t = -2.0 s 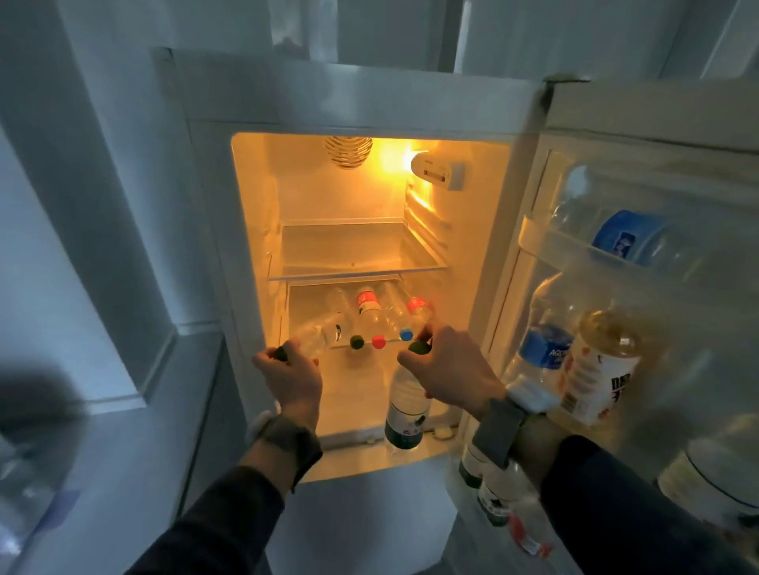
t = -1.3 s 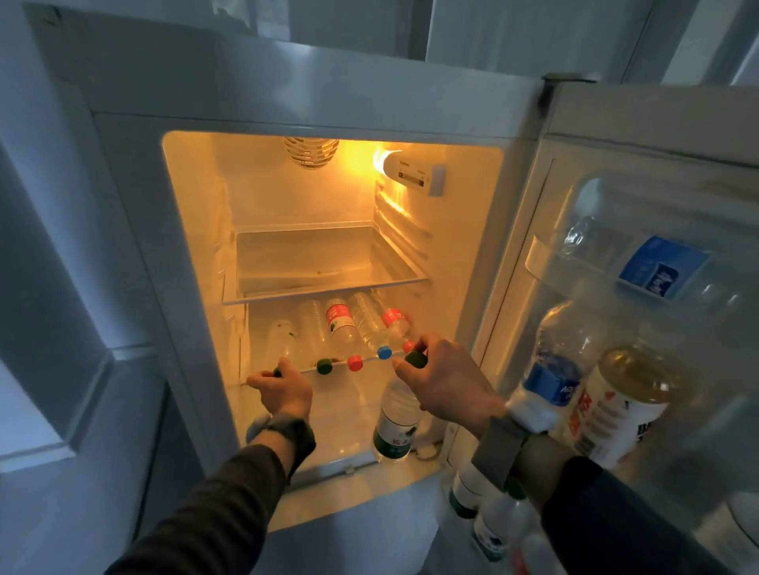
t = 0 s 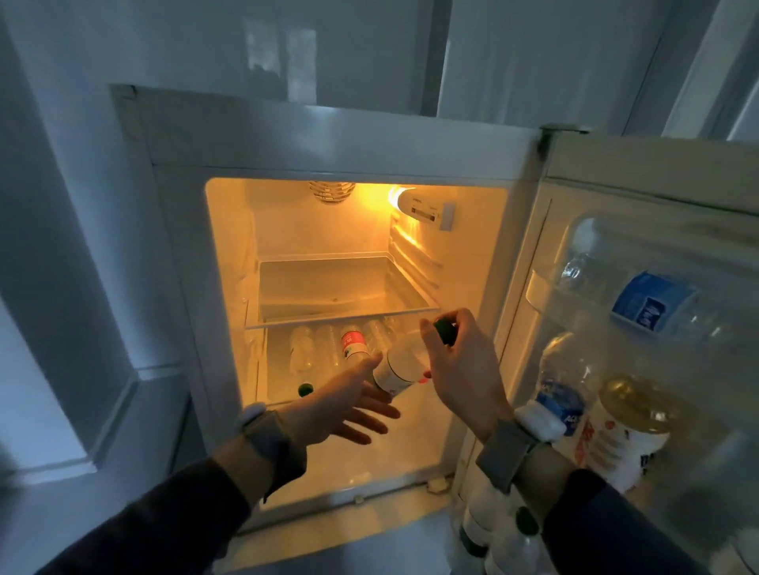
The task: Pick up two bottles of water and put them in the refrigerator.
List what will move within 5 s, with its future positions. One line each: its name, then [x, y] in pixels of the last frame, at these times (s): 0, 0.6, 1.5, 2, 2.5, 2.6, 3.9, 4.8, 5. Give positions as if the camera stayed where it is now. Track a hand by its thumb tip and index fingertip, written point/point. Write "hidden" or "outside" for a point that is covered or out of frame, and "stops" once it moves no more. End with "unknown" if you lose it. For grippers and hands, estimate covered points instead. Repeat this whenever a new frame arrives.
green-capped bottle with green and white label: [406, 359] [396, 289] [409, 285] [416, 285] [419, 296] stops
left hand: [379, 355]/[392, 399] [418, 282]/[394, 291] [429, 276]/[409, 283] [429, 288]/[413, 288] [399, 406]/[393, 381] [375, 465]/[365, 431] unknown
right hand: [423, 322]/[432, 322] [427, 345]/[443, 323] [455, 363]/[456, 351] [454, 370]/[454, 359] [417, 431]/[421, 423] [394, 465]/[399, 452] unknown

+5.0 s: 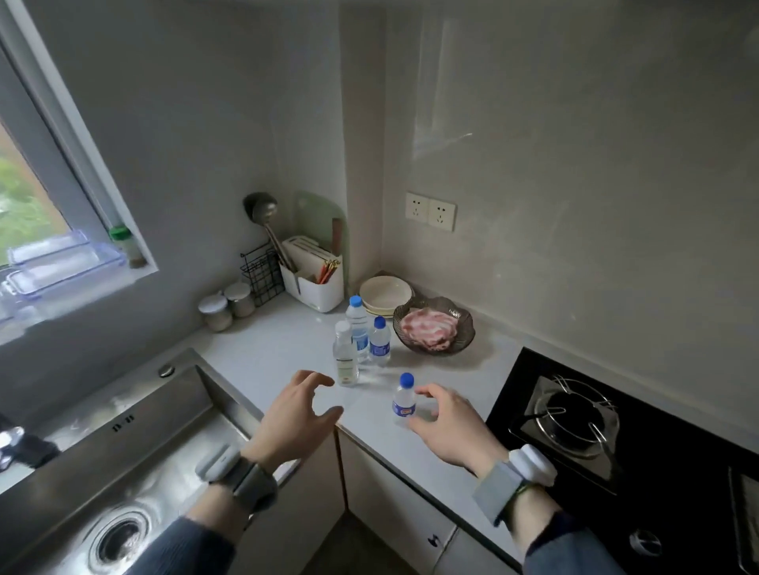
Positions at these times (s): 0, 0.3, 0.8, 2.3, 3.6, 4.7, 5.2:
clear bottle with white cap: [345, 354] [345, 354] [346, 357] outside hidden hidden hidden
small bottle with dark blue cap and label: [404, 400] [404, 400] [400, 402] outside hidden hidden hidden
left hand: [341, 409]/[333, 385] [340, 346]/[336, 319] [345, 343]/[350, 327] outside unknown
right hand: [408, 416]/[414, 391] [398, 386]/[411, 362] [390, 397]/[397, 384] outside unknown

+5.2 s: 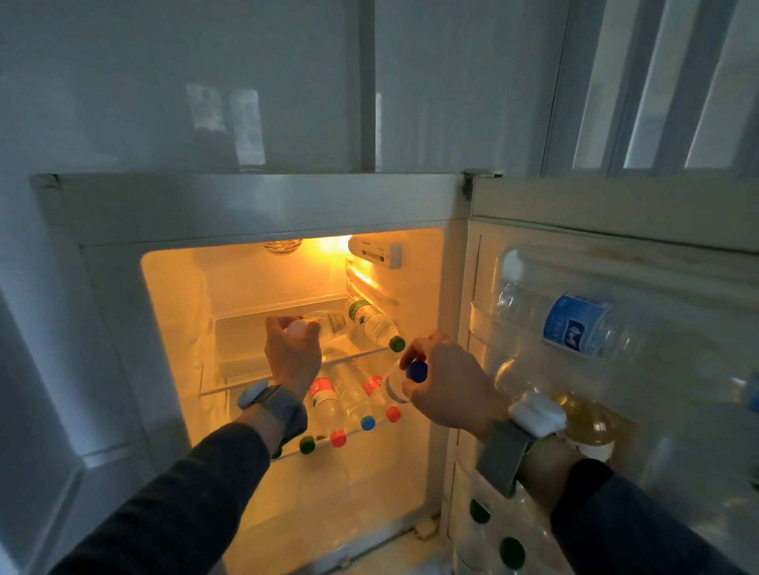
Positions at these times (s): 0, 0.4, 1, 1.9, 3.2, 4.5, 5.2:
clear bottle with white cap: [323, 326] [340, 325] [340, 318] [343, 325] stops
small bottle with dark blue cap and label: [403, 381] [400, 384] [416, 392] [598, 410] outside outside hidden
left hand: [317, 320]/[296, 319] [355, 339]/[335, 327] [363, 344]/[359, 333] [512, 338]/[551, 305] [615, 373]/[629, 331] [382, 473]/[395, 452] outside
right hand: [399, 380]/[401, 358] [397, 384]/[399, 360] [412, 391]/[412, 372] [697, 467]/[692, 420] outside [417, 532]/[410, 497] outside

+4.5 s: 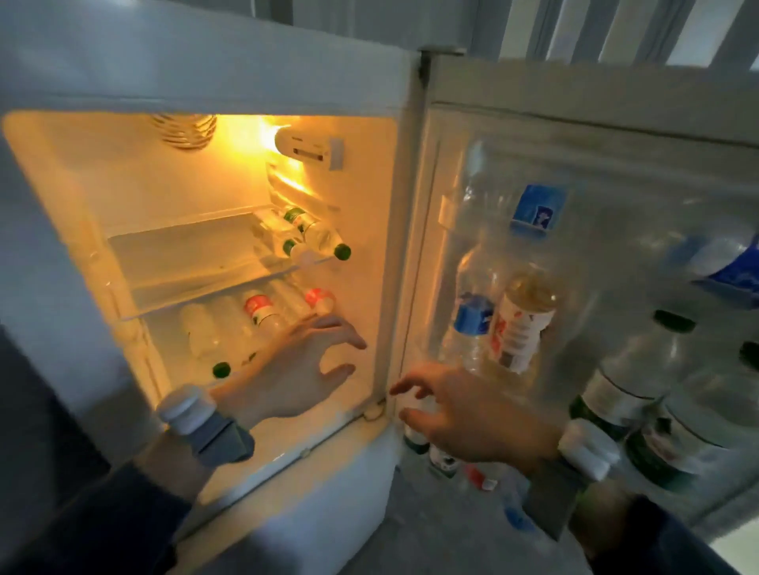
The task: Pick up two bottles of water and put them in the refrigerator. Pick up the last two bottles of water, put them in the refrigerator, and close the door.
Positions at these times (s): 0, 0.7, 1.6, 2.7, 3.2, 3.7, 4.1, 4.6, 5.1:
left hand: [355, 367]/[365, 347] outside unknown
right hand: [397, 406]/[385, 382] outside unknown

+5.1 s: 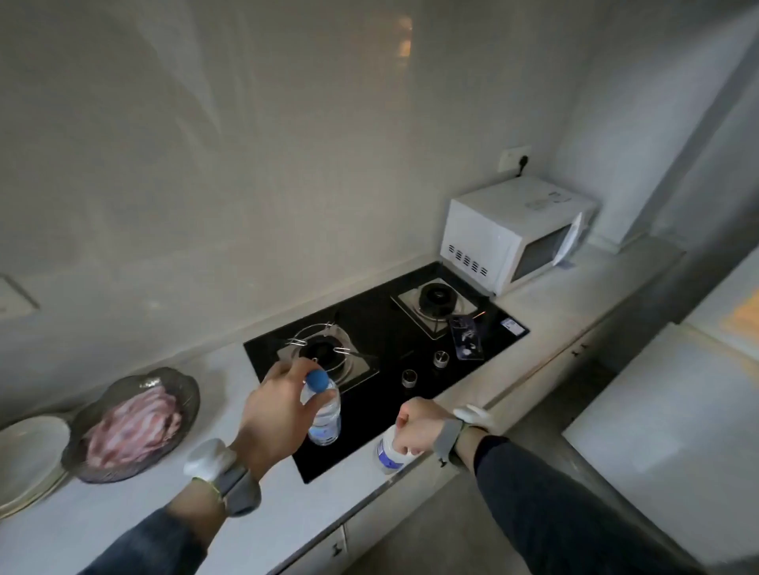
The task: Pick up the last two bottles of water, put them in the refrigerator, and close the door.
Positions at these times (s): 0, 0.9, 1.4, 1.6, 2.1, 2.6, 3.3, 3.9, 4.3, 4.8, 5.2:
ribbed bottle with light blue cap and label: [321, 409] [688, 348] outside outside outside outside outside outside stops
small bottle with dark blue cap and label: [395, 449] outside outside outside outside outside outside outside outside outside outside
left hand: [331, 390]/[318, 370] [734, 311]/[707, 301] outside outside outside outside outside outside outside outside outside
right hand: [409, 447]/[403, 436] outside outside outside outside outside outside outside outside outside outside

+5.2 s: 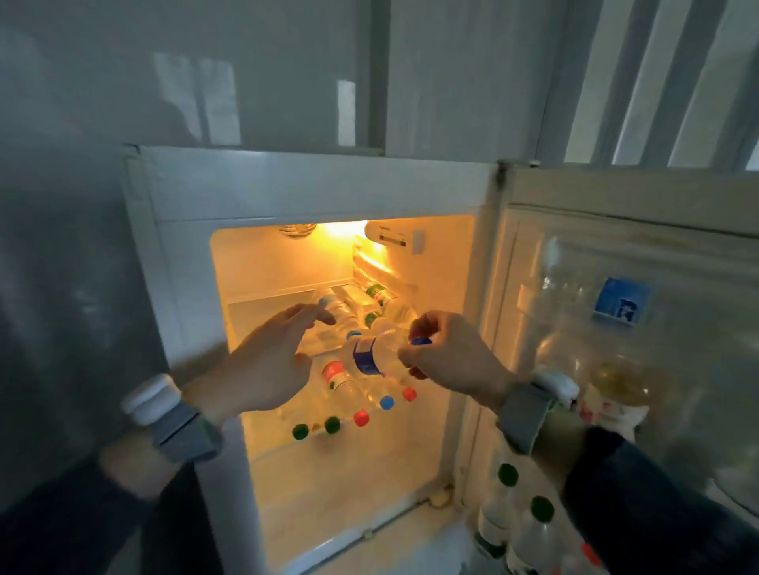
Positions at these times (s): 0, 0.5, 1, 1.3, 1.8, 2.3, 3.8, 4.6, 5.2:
small bottle with dark blue cap and label: [379, 353] [310, 334] [305, 332] [303, 326] [301, 328] [301, 328] [301, 328] hidden hidden
white refrigerator door: [623, 379] [623, 379] [623, 379] [623, 379] [623, 379] [623, 379] outside [590, 531] [442, 426]
left hand: [304, 354]/[339, 320] [263, 354]/[297, 315] [279, 344]/[307, 303] [276, 351]/[308, 311] [277, 461]/[306, 411] outside outside outside outside
right hand: [398, 356]/[406, 339] [307, 342]/[317, 331] [311, 337]/[307, 336] [316, 343]/[312, 335] [389, 418]/[378, 398] outside outside outside [188, 518]/[106, 419]

